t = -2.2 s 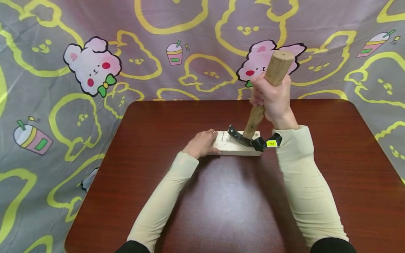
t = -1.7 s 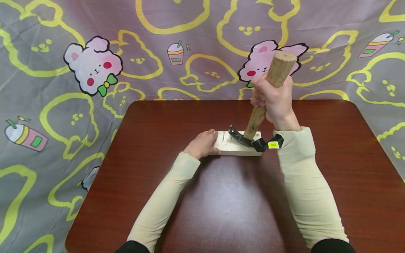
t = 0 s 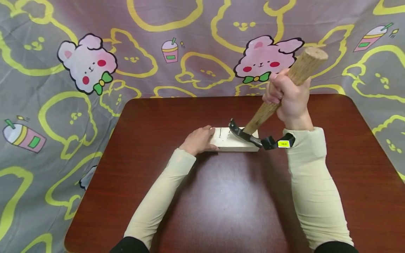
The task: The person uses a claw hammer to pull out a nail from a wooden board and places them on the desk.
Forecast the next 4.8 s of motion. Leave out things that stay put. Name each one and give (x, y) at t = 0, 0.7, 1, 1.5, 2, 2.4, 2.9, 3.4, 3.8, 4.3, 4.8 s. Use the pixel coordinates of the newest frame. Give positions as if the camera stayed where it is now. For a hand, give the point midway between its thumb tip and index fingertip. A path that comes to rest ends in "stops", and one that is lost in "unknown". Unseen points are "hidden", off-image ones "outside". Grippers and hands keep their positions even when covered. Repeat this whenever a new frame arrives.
claw hammer with wooden handle: (266, 110) (267, 118) (273, 121) (273, 130) stops
thin steel nail: (230, 126) (230, 130) (231, 132) (223, 144) (222, 147) (222, 148) (223, 148) (210, 143) (182, 139) (171, 152) (170, 155)
left hand: (217, 141) (215, 130) (220, 133) (226, 145) (223, 153) (224, 150) (225, 148) (212, 145) (183, 143) (171, 157) (170, 159)
right hand: (276, 82) (270, 100) (278, 103) (283, 115) (280, 118) (282, 118) (280, 119) (281, 118) stops

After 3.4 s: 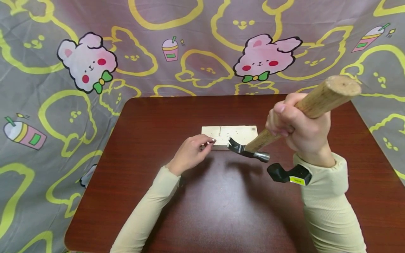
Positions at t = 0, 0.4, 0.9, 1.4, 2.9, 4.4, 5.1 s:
claw hammer with wooden handle: (273, 131) (274, 131) (274, 131) (274, 130) (257, 120) (230, 107) (234, 105)
thin steel nail: (210, 142) (182, 138) (171, 151) (170, 154) stops
left hand: (212, 143) (183, 142) (172, 156) (170, 158) (206, 138) (214, 138) (214, 138)
right hand: (282, 116) (282, 116) (282, 114) (282, 114) (248, 101) (215, 80) (225, 77)

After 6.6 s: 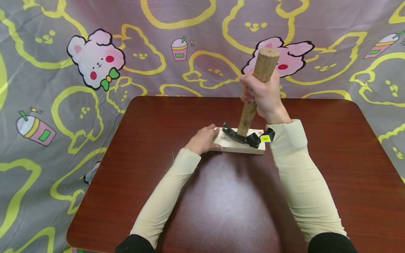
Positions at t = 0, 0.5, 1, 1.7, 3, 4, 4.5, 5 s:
claw hammer with wooden handle: (250, 109) (259, 108) (267, 108) (267, 112) (282, 144) (282, 148) (282, 147) (291, 149)
thin steel nail: (225, 129) (226, 128) (229, 127) (228, 129) (229, 155) (229, 157) (231, 157) (213, 151)
left hand: (220, 142) (220, 143) (220, 143) (221, 142) (227, 161) (227, 160) (228, 159) (212, 155)
right hand: (245, 82) (260, 80) (275, 81) (271, 88) (294, 133) (290, 135) (289, 135) (298, 135)

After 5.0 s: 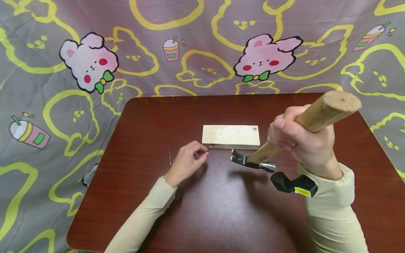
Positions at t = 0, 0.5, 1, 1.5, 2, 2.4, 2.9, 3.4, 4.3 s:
claw hammer with wooden handle: (276, 144) (286, 146) (294, 148) (299, 149) (305, 155) (310, 155) (309, 151) (304, 148) hidden
thin steel nail: (208, 150) (191, 155) (190, 152) (191, 152) (192, 151) hidden hidden hidden hidden
left hand: (206, 153) (188, 161) (187, 160) (187, 159) (192, 151) (206, 144) (214, 146) stops
right hand: (283, 131) (295, 132) (304, 133) (310, 135) (313, 136) (316, 130) (315, 118) (312, 105) unknown

